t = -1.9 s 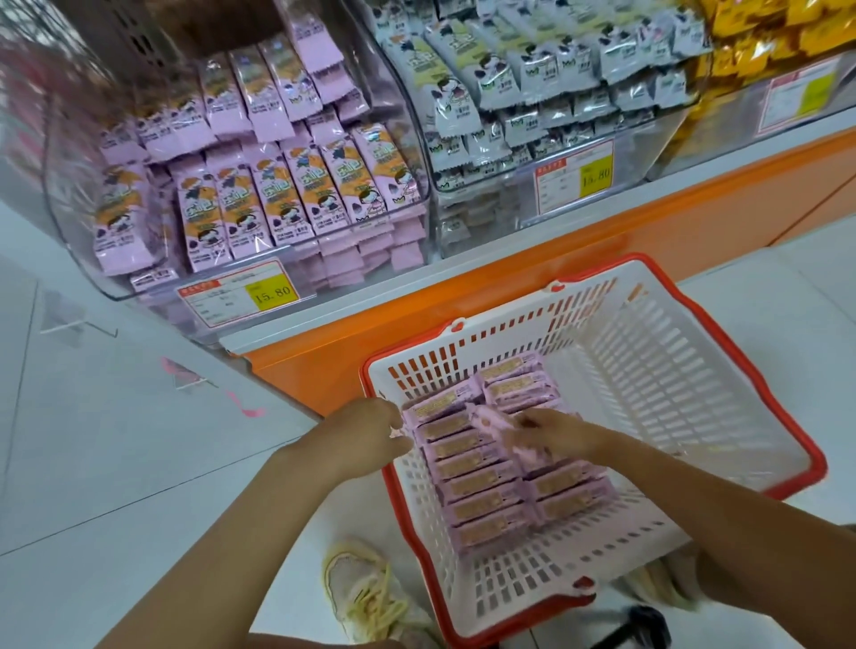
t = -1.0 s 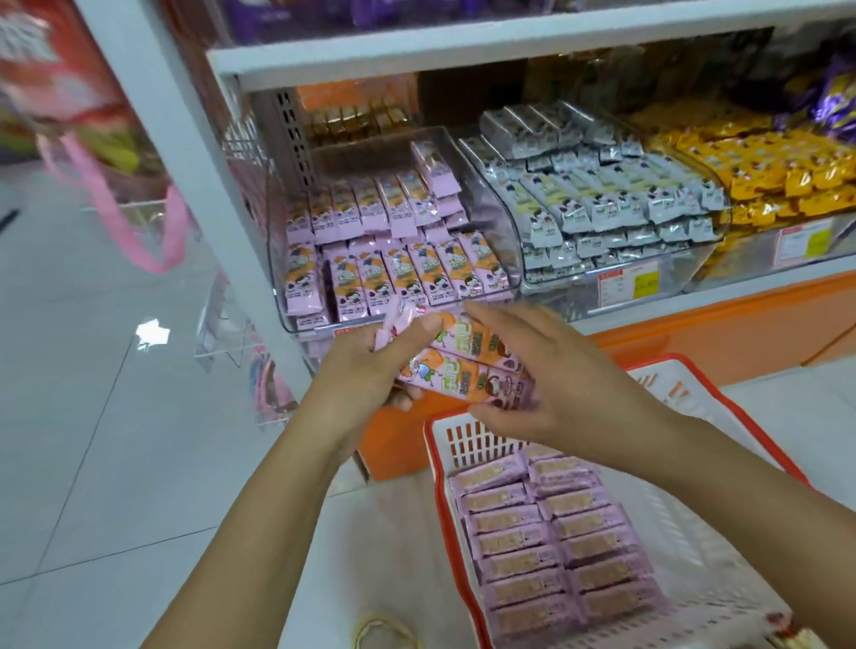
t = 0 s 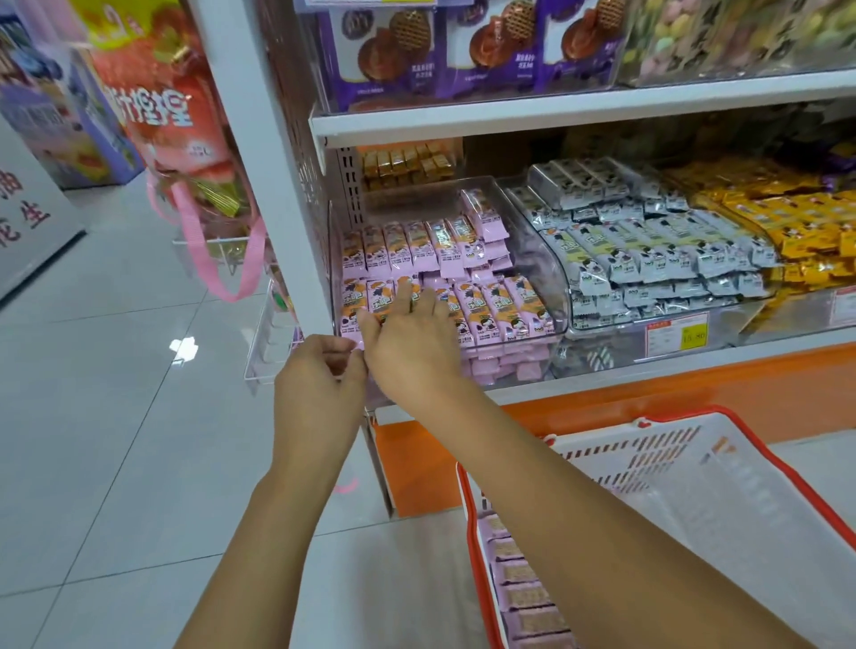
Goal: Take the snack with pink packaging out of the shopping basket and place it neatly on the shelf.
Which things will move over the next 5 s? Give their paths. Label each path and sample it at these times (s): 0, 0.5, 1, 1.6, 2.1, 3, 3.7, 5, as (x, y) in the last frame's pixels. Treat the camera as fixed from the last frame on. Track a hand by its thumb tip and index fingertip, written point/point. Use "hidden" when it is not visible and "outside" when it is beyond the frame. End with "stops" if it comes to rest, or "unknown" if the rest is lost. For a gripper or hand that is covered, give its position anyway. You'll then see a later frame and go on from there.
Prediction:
pair of pink snack packets: hidden (589, 510) (589, 510) (592, 527) (598, 534) (479, 315) (452, 302) (459, 304)
left hand: (352, 349)/(350, 341) (470, 422)/(461, 451) (496, 520)/(488, 496) (501, 512)/(492, 495) (577, 475)/(563, 484) (412, 314)/(422, 328) (428, 354)/(382, 301) (507, 513)/(496, 508)
right hand: (367, 312)/(411, 278) (529, 410)/(552, 429) (619, 544)/(597, 487) (590, 544)/(601, 547) (616, 513)/(555, 533) (480, 343)/(482, 271) (440, 285)/(457, 270) (626, 609)/(606, 546)

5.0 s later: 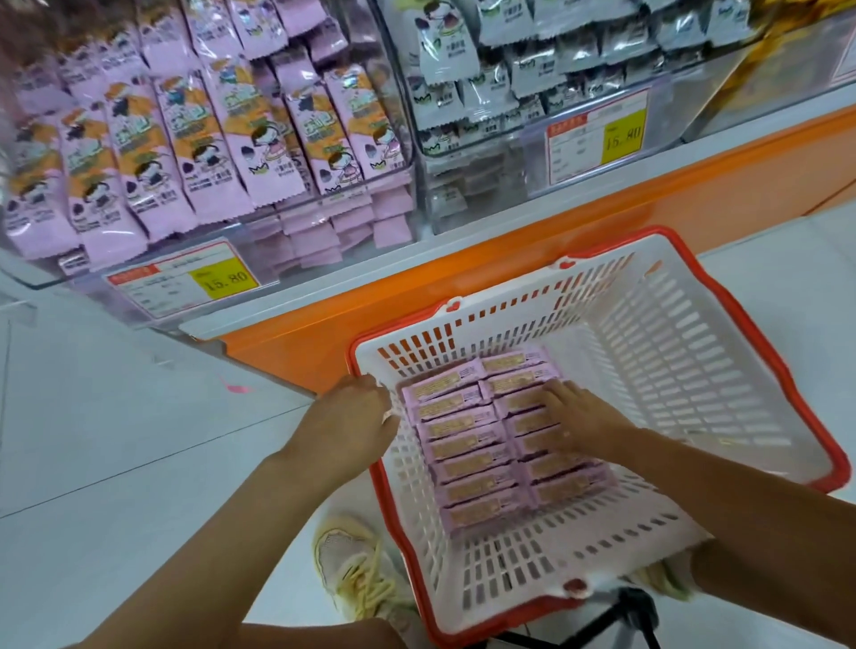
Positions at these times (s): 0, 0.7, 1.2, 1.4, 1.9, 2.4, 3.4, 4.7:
pair of pink snack packets: (538, 430) (543, 427) (469, 421) (401, 354) (288, 83) (304, 77) (310, 128) (310, 128)
left hand: (400, 402)/(394, 392) (399, 413)/(392, 401) (435, 372)/(438, 377) (365, 296)/(362, 340) (92, 138)/(136, 148) (194, 237)/(82, 152) (442, 426)/(432, 437) (458, 392)/(440, 377)
right hand: (544, 443)/(528, 389) (563, 453)/(553, 408) (481, 409)/(419, 413) (451, 318)/(422, 330) (316, 156)/outside (293, 117)/(322, 60) (522, 410)/(528, 403) (528, 419)/(501, 433)

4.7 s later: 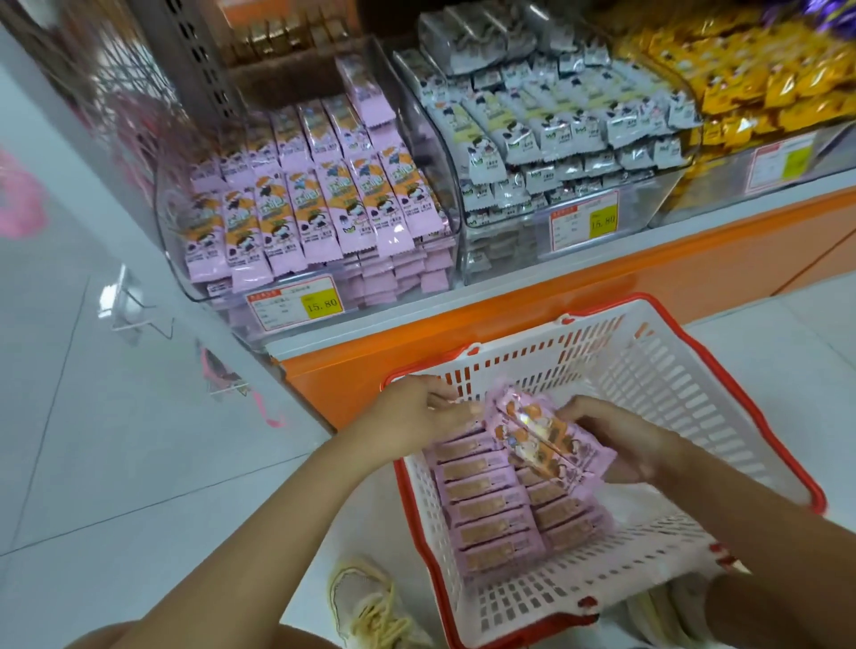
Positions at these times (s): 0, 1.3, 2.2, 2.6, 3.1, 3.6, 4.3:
pair of pink snack packets: (548, 440) (308, 88) (321, 78) (325, 102) stops
pair of pink snack packets: hidden hidden hidden hidden (524, 414) (524, 422) (538, 433)
left hand: (484, 404)/(467, 399) (255, 254)/(266, 248) (247, 256)/(251, 240) (359, 311)/(334, 352) (426, 433)/(419, 411) (427, 419)/(416, 413) (479, 404)/(460, 361)
right hand: (541, 429)/(518, 441) (285, 103)/(314, 106) (292, 91)/(348, 74) (332, 164)/(381, 200) (552, 423)/(531, 384) (551, 444)/(534, 406) (555, 429)/(514, 434)

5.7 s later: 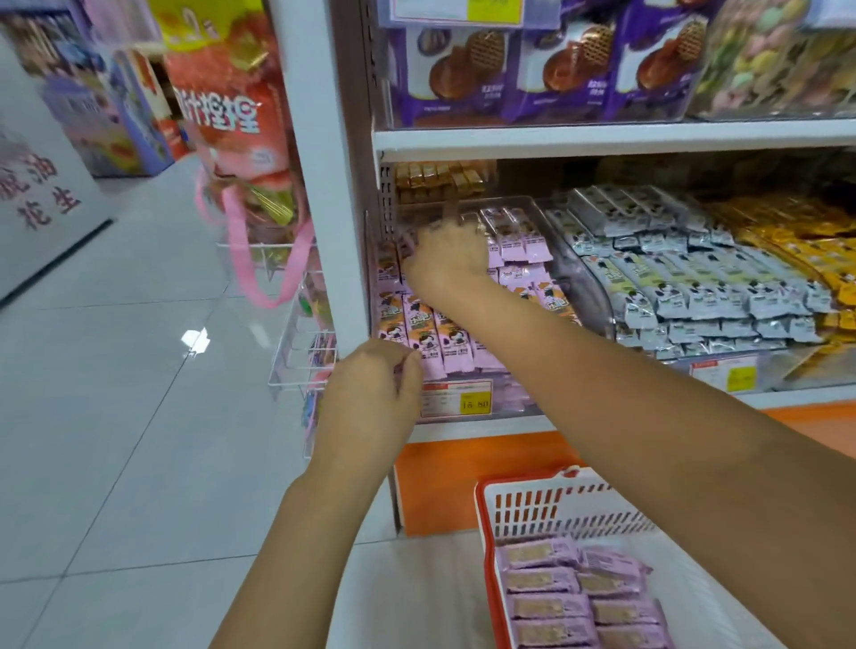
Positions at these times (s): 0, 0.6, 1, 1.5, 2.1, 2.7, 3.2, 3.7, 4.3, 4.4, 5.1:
pair of pink snack packets: (613, 571) (613, 571) (613, 571) (613, 571) (609, 562) (604, 546) (597, 541) (602, 545) (655, 528) (653, 505) (620, 464)
left hand: (409, 347)/(412, 368) (409, 352)/(416, 366) (532, 437)/(517, 449) (542, 559)/(529, 544) (538, 546)/(519, 562) (540, 542)/(528, 555) (538, 547)/(525, 554) (533, 553)/(521, 558) (604, 546)/(588, 554) (627, 513)/(610, 538) (620, 483)/(634, 445)
right hand: (413, 250)/(424, 229) (415, 235)/(438, 213) (548, 388)/(581, 417) (635, 588)/(631, 533) (616, 572)/(620, 547) (618, 568)/(617, 538) (594, 528)/(598, 537) (590, 542)/(605, 536) (648, 539)/(661, 529) (643, 532)/(663, 500) (629, 469)/(634, 428)

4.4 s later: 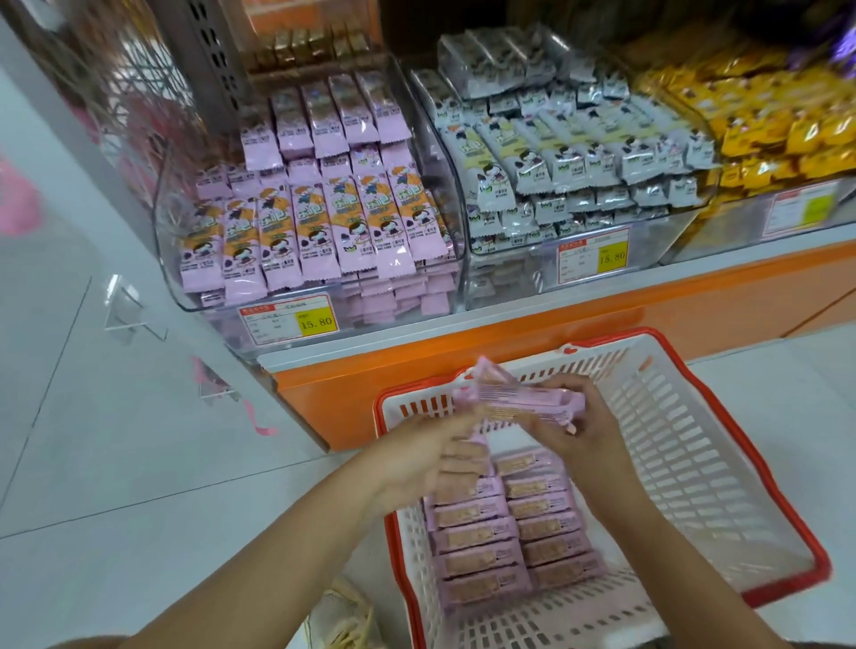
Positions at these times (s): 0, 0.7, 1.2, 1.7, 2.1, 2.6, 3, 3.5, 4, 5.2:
pair of pink snack packets: (519, 399) (433, 370) (399, 338) (308, 218) (187, 111) (199, 124) (195, 130) (205, 129) stops
pair of pink snack packets: (531, 475) (531, 475) (531, 475) (531, 475) (531, 475) (531, 475) (531, 475) (531, 475) (531, 475) (538, 456)
left hand: (491, 411)/(487, 434) (437, 391)/(475, 345) (391, 338)/(435, 271) (303, 277)/(313, 241) (174, 273)/(178, 250) (177, 292)/(180, 251) (185, 298)/(181, 254) (182, 295)/(179, 250) (332, 354)/(317, 385) (428, 459)/(426, 446)
right hand: (516, 424)/(537, 391) (465, 372)/(469, 327) (439, 345)/(425, 305) (312, 268)/(312, 181) (159, 97)/(205, 93) (189, 136)/(202, 105) (171, 165)/(177, 149) (212, 171)/(184, 133) (318, 271)/(370, 291) (539, 472)/(544, 451)

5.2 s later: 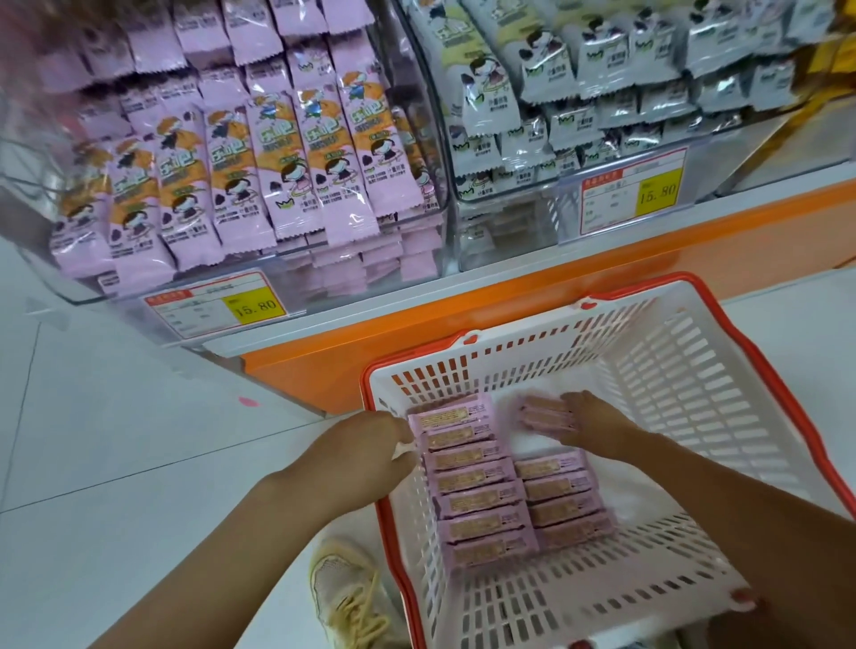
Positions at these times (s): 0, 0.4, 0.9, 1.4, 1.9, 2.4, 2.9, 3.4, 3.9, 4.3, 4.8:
pair of pink snack packets: (548, 416) (478, 420) (248, 357) (337, 94) (347, 111) (341, 104) (350, 104) stops
pair of pink snack packets: (556, 475) (556, 475) (556, 475) (556, 475) (556, 475) (556, 475) (556, 475) (556, 475) (541, 470) (569, 460) (466, 461)
left hand: (422, 444)/(421, 425) (446, 407)/(433, 356) (167, 292)/(243, 341) (180, 252)/(161, 189) (193, 256)/(194, 212) (196, 240)/(189, 194) (288, 322)/(309, 307) (414, 459)/(415, 440) (421, 446)/(420, 428) (421, 446)/(422, 428) (441, 401)/(448, 394)
right hand: (549, 434)/(555, 410) (513, 410)/(449, 418) (279, 468)/(267, 289) (320, 108)/outside (350, 222)/(289, 64) (336, 233)/(292, 66) (359, 218)/(385, 182) (558, 487)/(552, 446) (557, 479)/(531, 430) (565, 454)/(563, 454) (468, 425)/(405, 413)

